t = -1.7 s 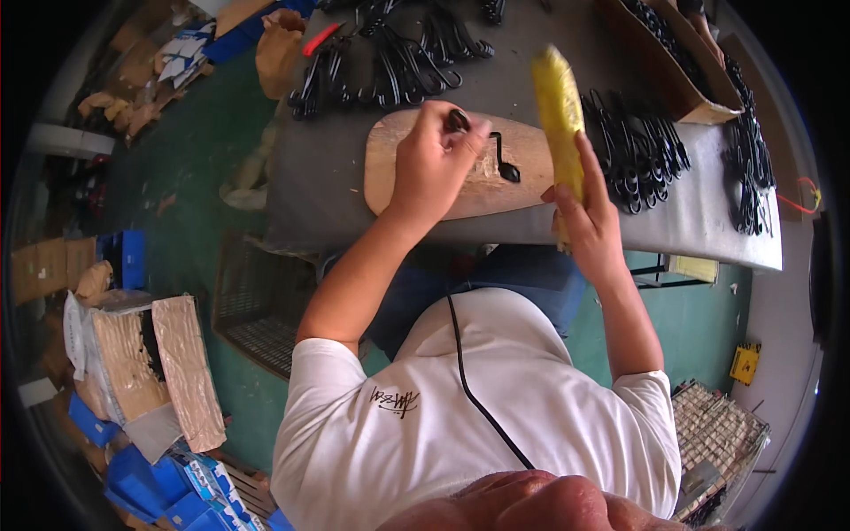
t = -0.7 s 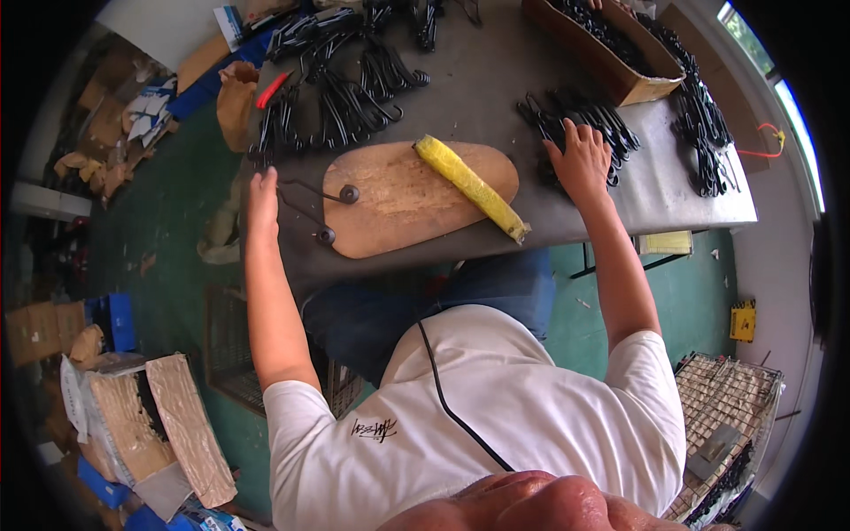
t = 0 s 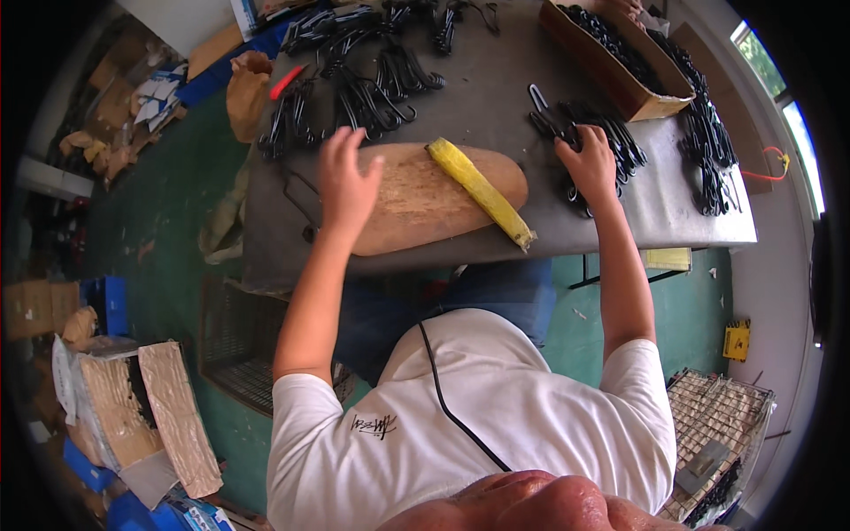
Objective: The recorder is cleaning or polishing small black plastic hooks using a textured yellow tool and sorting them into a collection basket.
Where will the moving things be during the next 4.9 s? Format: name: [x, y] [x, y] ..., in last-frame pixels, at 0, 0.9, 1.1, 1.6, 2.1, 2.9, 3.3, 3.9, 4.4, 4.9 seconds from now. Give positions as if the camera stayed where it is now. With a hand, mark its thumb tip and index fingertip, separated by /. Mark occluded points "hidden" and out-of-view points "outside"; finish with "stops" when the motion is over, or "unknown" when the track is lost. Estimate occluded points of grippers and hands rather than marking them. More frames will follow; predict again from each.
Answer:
yellow textured stick tool: [481, 192] [481, 192] [481, 192] [471, 181] [479, 154] [506, 140] [490, 133] [470, 146] [457, 166] [472, 182]
black double-coil hook: [552, 122] [467, 157] [465, 156] [392, 161] [396, 172] [429, 167] [419, 173] [419, 168] [330, 183] [323, 183]
black double-coil hook: hidden [495, 170] [503, 156] [525, 152] stops
left hand: [379, 159]/[361, 130] [451, 112]/[462, 121] [444, 113]/[453, 122] [377, 117]/[392, 119] [392, 136]/[389, 141] [444, 164]/[426, 158] [439, 162]/[420, 161] [446, 156]/[423, 158] [283, 150]/[283, 146] [328, 192]/[325, 173]
right hand: [560, 143]/[580, 128] [508, 184]/[511, 158] [522, 175]/[520, 150] [488, 220]/[496, 183] [489, 206]/[505, 150] [497, 204]/[512, 149] [502, 185]/[506, 133] [484, 196]/[480, 150] [477, 192]/[478, 166] [519, 158]/[543, 134]

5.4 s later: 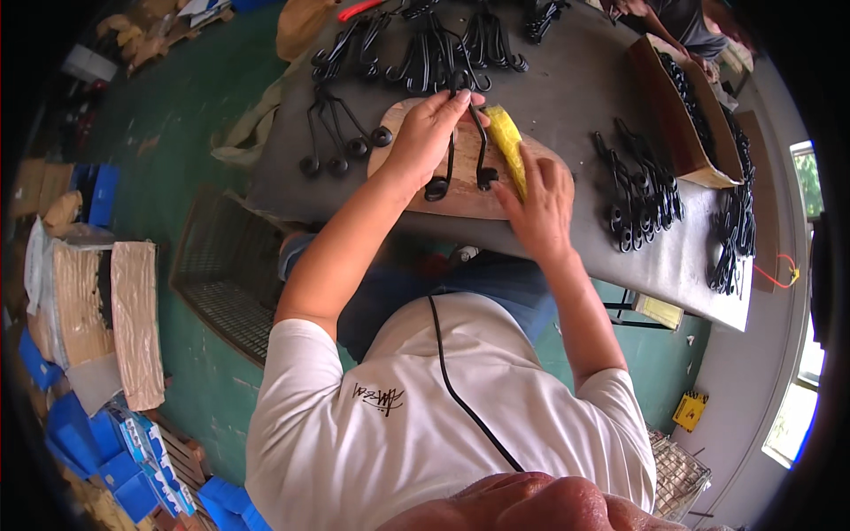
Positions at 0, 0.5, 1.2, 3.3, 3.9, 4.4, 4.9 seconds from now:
yellow textured stick tool: [511, 157] [549, 180] [543, 162] [549, 178] [539, 162] [570, 150] [561, 161]
black double-coil hook: [462, 139] [466, 134] [478, 137] [384, 127] [371, 129] stops
black double-coil hook: hidden hidden hidden [648, 148] [483, 133] [480, 134] [497, 141]
left hand: [465, 95]/[482, 101] [477, 104]/[477, 101] [484, 111]/[480, 104] [407, 129]/[398, 98] [490, 94]/[498, 95] [494, 106]/[482, 101] [506, 112]/[501, 107]
right hand: [498, 191]/[525, 145] [541, 205]/[548, 180] [541, 194]/[558, 153] [637, 150]/[662, 143] [545, 196]/[567, 170] [558, 194]/[588, 153] [552, 199]/[571, 158]

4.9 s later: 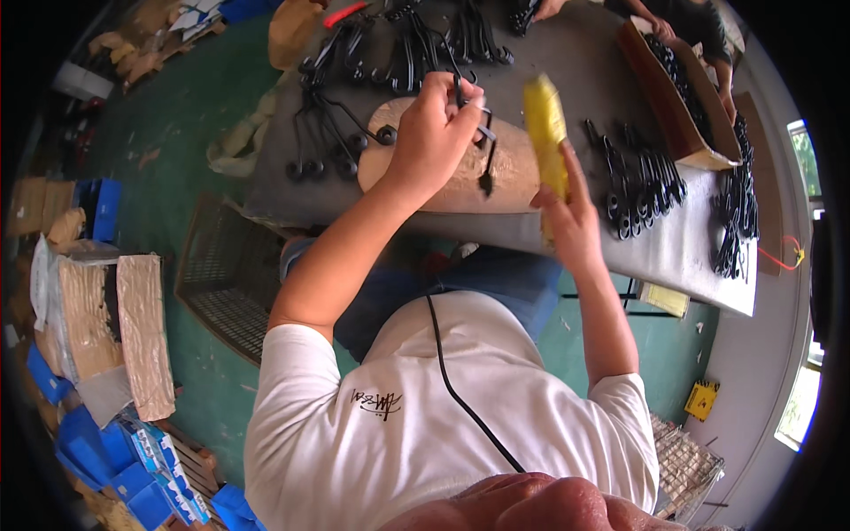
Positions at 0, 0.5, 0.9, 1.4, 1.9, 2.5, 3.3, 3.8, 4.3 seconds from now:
yellow textured stick tool: [549, 149] [530, 165] [525, 138] [526, 160] [526, 160] [526, 160] [532, 147] [556, 123] [538, 140]
black double-coil hook: [478, 133] [508, 130] [408, 122] [373, 133] [362, 143] hidden hidden hidden hidden
black double-coil hook: hidden hidden hidden hidden hidden [642, 158] [450, 120] stops
left hand: [484, 103]/[480, 98] [524, 124]/[502, 116] [348, 54]/[360, 51] [377, 97]/[358, 73] [380, 129]/[373, 118] [387, 133]/[386, 105] [465, 68]/[477, 73] [455, 94]/[445, 88] [455, 93]/[455, 94]
right hand: [541, 188]/[558, 145] [527, 189]/[537, 145] [538, 173]/[551, 138] [644, 170]/[663, 160] [611, 171]/[625, 160] [632, 166]/[646, 156] [537, 186]/[556, 155] [536, 187]/[569, 138] [535, 182]/[553, 141]

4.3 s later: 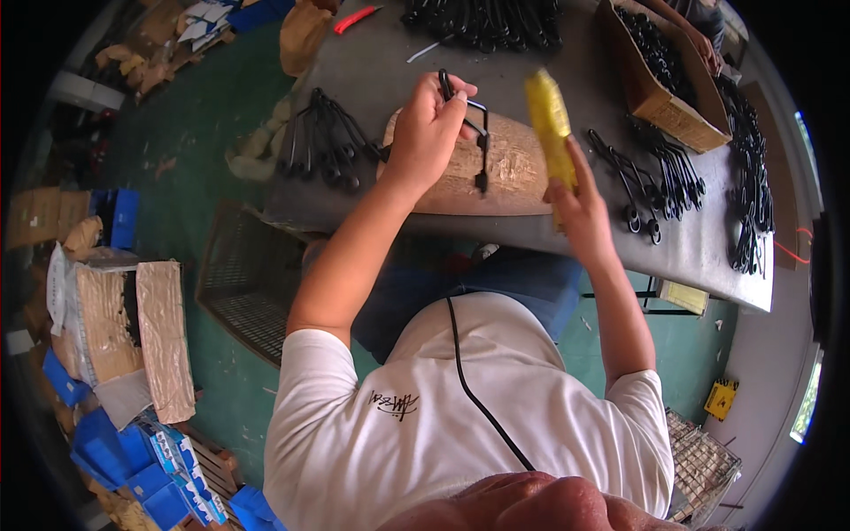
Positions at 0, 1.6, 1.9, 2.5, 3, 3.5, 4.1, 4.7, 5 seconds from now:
yellow textured stick tool: [554, 139] [549, 158] stops
bunch of black hooks: [325, 139] [324, 155] [304, 171] [274, 309] [303, 309] hidden hidden hidden hidden
black double-coil hook: hidden hidden hidden hidden hidden hidden [619, 170] [636, 133] [588, 154]
left hand: [471, 96]/[470, 97] [316, 125]/[316, 142] [307, 151]/[320, 153] [267, 301]/[274, 287] [290, 315]/[299, 309] [245, 200]/[233, 194] [487, 199]/[489, 159] [469, 194]/[468, 141] [476, 208]/[470, 156]
right hand: [553, 181]/[569, 139] [365, 137]/[370, 109] [359, 155]/[354, 134] [276, 283]/[249, 267] [461, 216]/[444, 197] [626, 184]/[642, 158] [608, 149]/[617, 127] [639, 112]/[631, 98] [588, 145]/[591, 123]

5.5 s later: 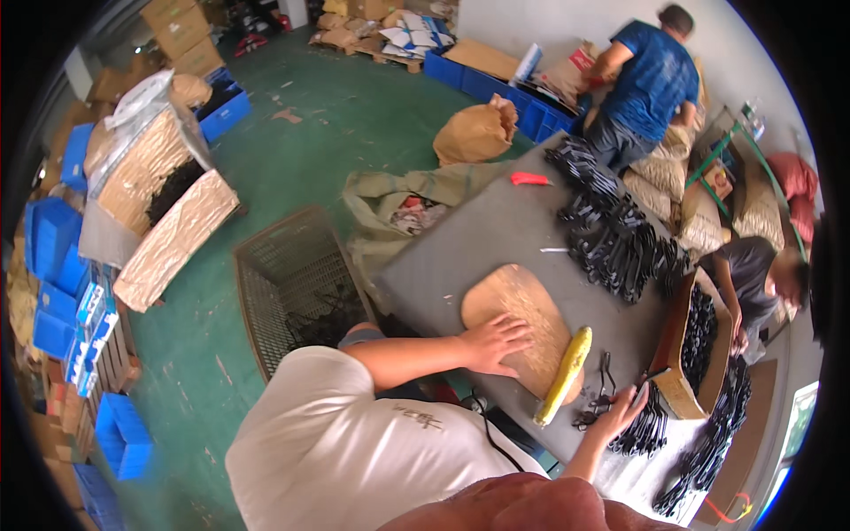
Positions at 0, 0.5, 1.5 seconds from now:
black double-coil hook: [614, 405] [607, 363] [534, 325]
left hand: [514, 375]/[533, 339] [528, 369]/[546, 329] [563, 306]/[565, 306]
right hand: [630, 388]/[642, 379] [594, 351]/[633, 321] [552, 372]/[583, 362]

